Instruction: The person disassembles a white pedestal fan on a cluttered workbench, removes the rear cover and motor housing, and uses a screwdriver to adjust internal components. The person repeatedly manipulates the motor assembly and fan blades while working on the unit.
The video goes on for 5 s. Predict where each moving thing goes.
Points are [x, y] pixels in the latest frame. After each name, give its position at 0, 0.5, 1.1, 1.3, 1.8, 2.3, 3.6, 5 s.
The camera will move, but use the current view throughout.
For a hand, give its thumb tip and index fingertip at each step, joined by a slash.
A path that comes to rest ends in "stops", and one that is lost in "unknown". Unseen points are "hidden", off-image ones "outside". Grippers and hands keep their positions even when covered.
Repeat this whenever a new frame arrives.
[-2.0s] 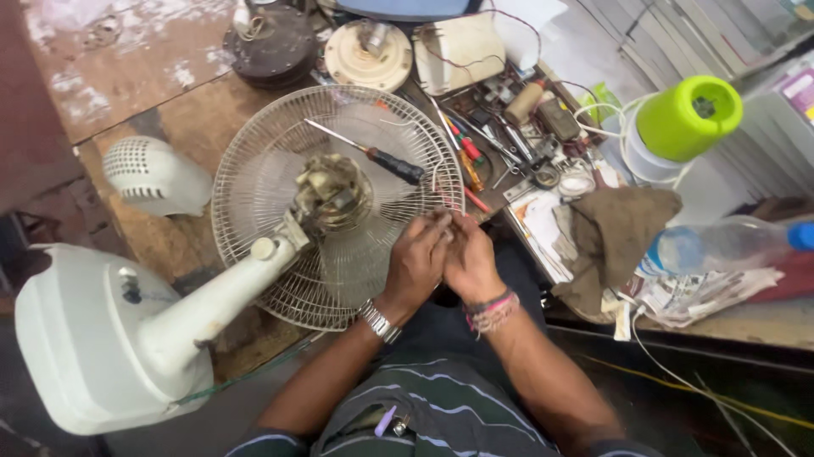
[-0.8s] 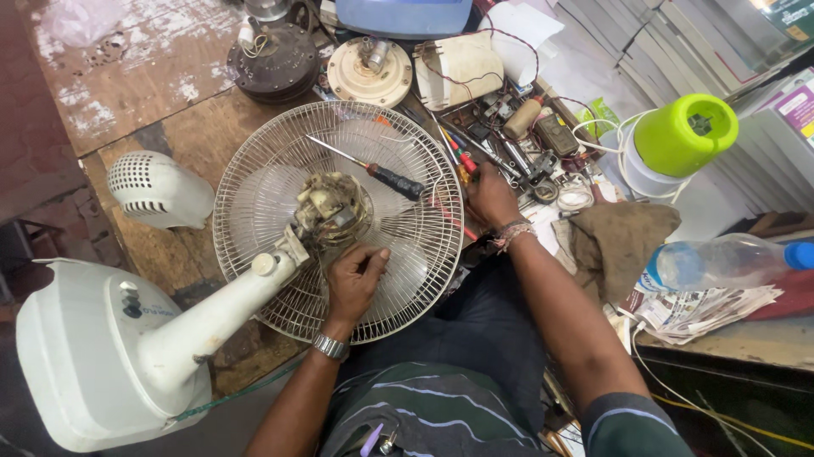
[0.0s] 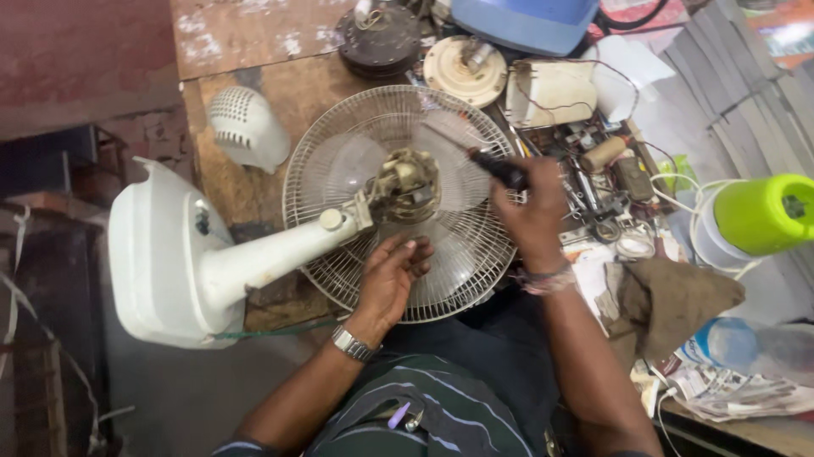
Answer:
black-handled screwdriver: [481, 157] [479, 193] [452, 154] [444, 153] [408, 159] [427, 185] [427, 165] [398, 165]
left hand: [411, 245]/[415, 233] [414, 243]/[402, 208] [420, 249]/[402, 209] [420, 250]/[401, 207] [413, 247]/[403, 211] [406, 247]/[394, 213] [399, 231]/[405, 216] [401, 229]/[403, 208]
right hand: [492, 181]/[513, 158] [479, 184]/[479, 175] [439, 146]/[436, 142] [436, 150]/[425, 152] [390, 143]/[390, 140] [400, 200]/[405, 208] [424, 153]/[411, 158] [387, 194]/[397, 170]

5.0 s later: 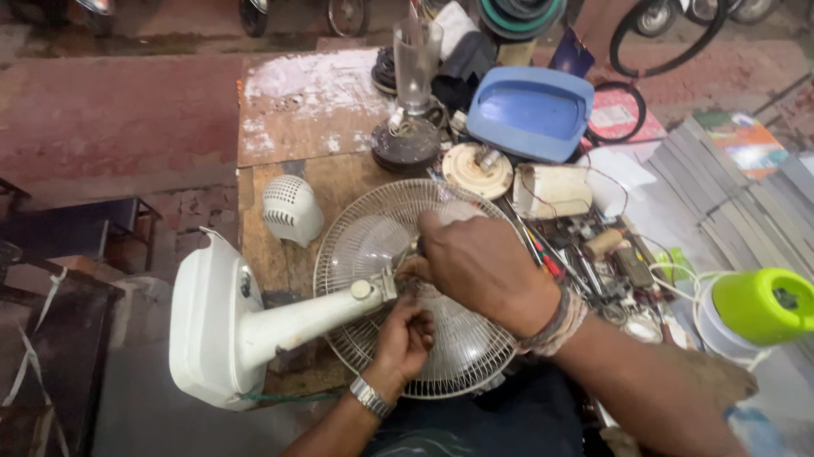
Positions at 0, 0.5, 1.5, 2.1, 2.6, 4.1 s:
black-handled screwdriver: [422, 248] [434, 221] [455, 235] [440, 232] hidden [463, 255]
left hand: [417, 307]/[419, 288] [407, 306]/[407, 301] [400, 307]/[401, 310] [402, 309]/[401, 312] [408, 312]/[410, 298] [406, 310]/[410, 300]
right hand: [412, 271]/[421, 252] [402, 281]/[390, 258] [393, 285]/[409, 267] [402, 299]/[396, 263] [418, 283]/[416, 261] [417, 301]/[421, 294]

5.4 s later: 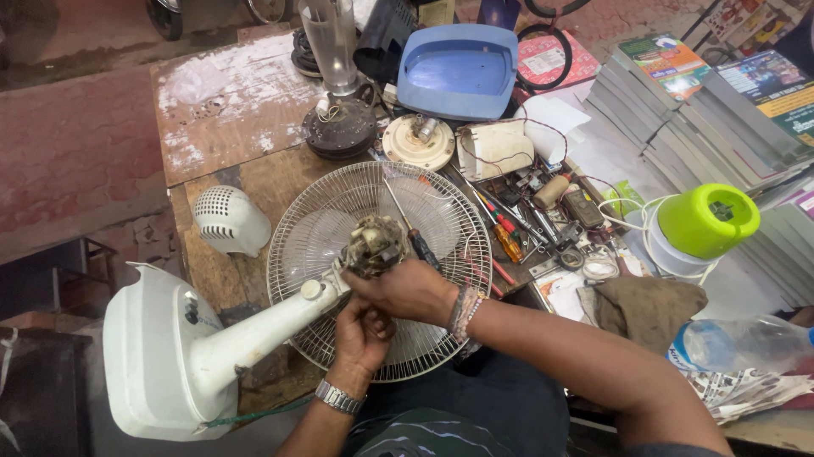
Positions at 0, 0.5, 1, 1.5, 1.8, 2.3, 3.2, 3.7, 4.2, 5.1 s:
black-handled screwdriver: [411, 230] [411, 230] [411, 230] [411, 230] [411, 230] [411, 230] [411, 230] [411, 230] [411, 230] [433, 200]
left hand: [368, 295]/[369, 295] [369, 298]/[371, 289] [362, 284]/[372, 276] [359, 276]/[373, 272] [358, 271]/[368, 267] [360, 274]/[374, 276] [406, 297]/[411, 296] [521, 263]/[520, 258] [521, 293]/[515, 299] [359, 233]/[363, 235]
right hand: [373, 290]/[361, 278] [375, 286]/[378, 272] [376, 301]/[381, 274] [372, 285]/[379, 276] [368, 277]/[374, 271] [366, 280]/[372, 272] [400, 304]/[390, 285] [534, 271]/[537, 266] [501, 275]/[507, 264] [466, 201]/[469, 177]

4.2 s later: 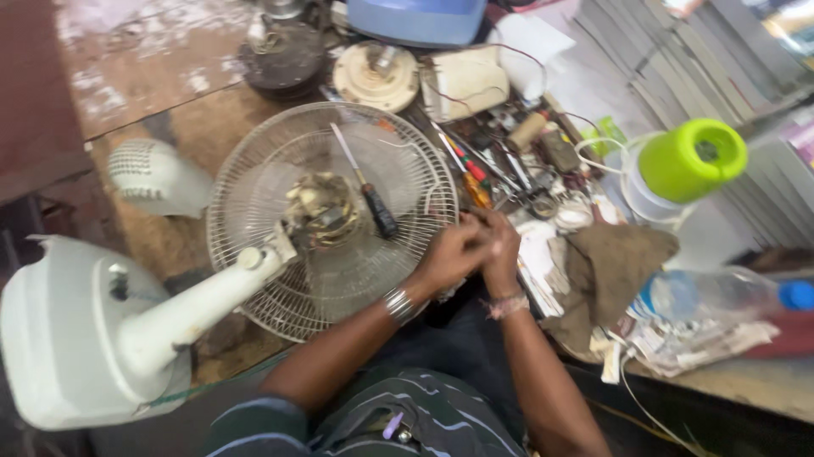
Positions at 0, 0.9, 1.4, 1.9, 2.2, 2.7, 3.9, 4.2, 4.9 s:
black-handled screwdriver: [366, 188] [380, 149] [275, 143] [232, 143] [225, 159] [248, 149] [253, 146] [227, 157] [257, 151]
left hand: [490, 243]/[484, 249] [314, 183]/[319, 185] [331, 208]/[331, 171] [330, 208]/[324, 200] [327, 200]/[320, 201] [330, 196]/[324, 198] [330, 200]/[323, 199] [332, 203]/[327, 202] [313, 211]/[314, 208]
right hand: [472, 223]/[478, 211] [423, 146]/[425, 117] [342, 89]/[343, 45] [290, 103]/[287, 58] [294, 118]/[284, 69] [306, 108]/[296, 65] [302, 105]/[293, 60] [281, 136]/[266, 90] [233, 135]/[255, 153]

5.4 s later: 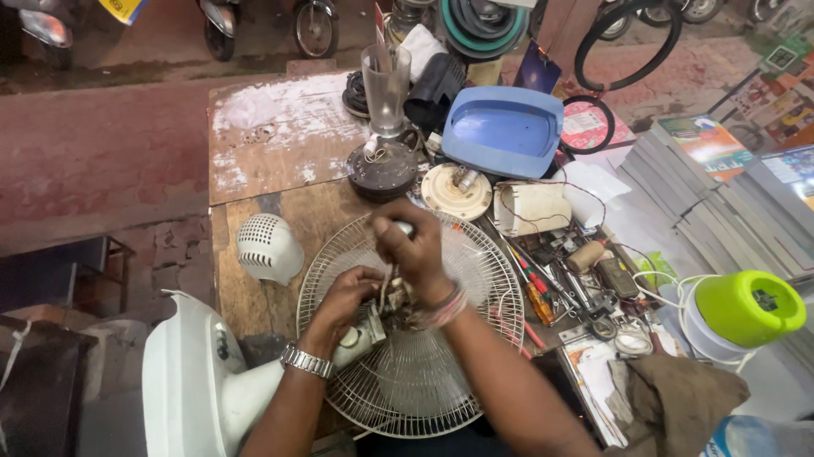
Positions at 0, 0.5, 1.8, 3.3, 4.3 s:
black-handled screwdriver: [396, 248] [382, 267] [412, 251] [408, 251] [388, 263]
left hand: [376, 284]/[384, 280] [379, 280]/[383, 274] [401, 293]/[399, 289] [399, 295]/[399, 290] [394, 285]/[398, 284]
right hand: [370, 220]/[365, 223] [368, 263]/[374, 244] [405, 253]/[415, 204] [408, 262]/[404, 212] [383, 234]/[379, 240]

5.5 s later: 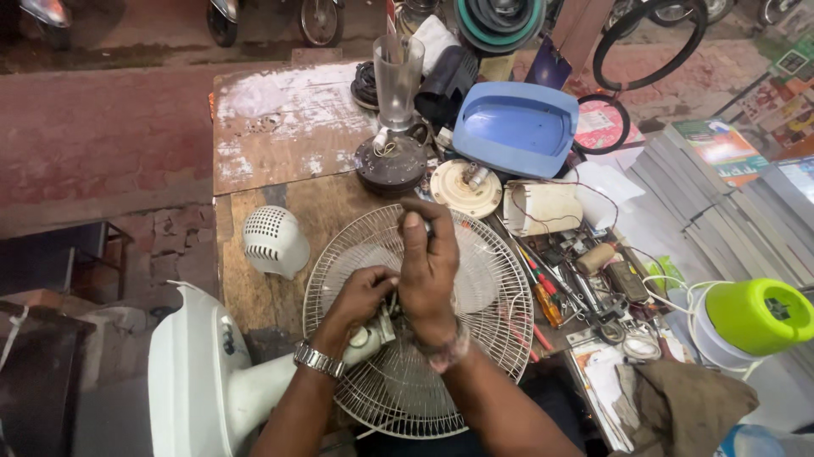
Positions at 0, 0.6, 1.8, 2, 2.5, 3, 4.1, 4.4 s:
black-handled screwdriver: [406, 241] [405, 240] [404, 252] [411, 243] [406, 251] stops
left hand: [399, 280]/[405, 281] [388, 273]/[395, 273] [383, 277]/[392, 271] [383, 279]/[392, 272] [381, 280]/[390, 271] [387, 280]/[392, 272] [393, 281]/[397, 272] [395, 282]/[399, 271]
right hand: [411, 222]/[401, 211] [375, 266]/[377, 257] [397, 241]/[416, 209] [392, 262]/[376, 247] [394, 264]/[377, 224] [394, 242]/[393, 211] [387, 251]/[403, 224] [391, 242]/[390, 208]

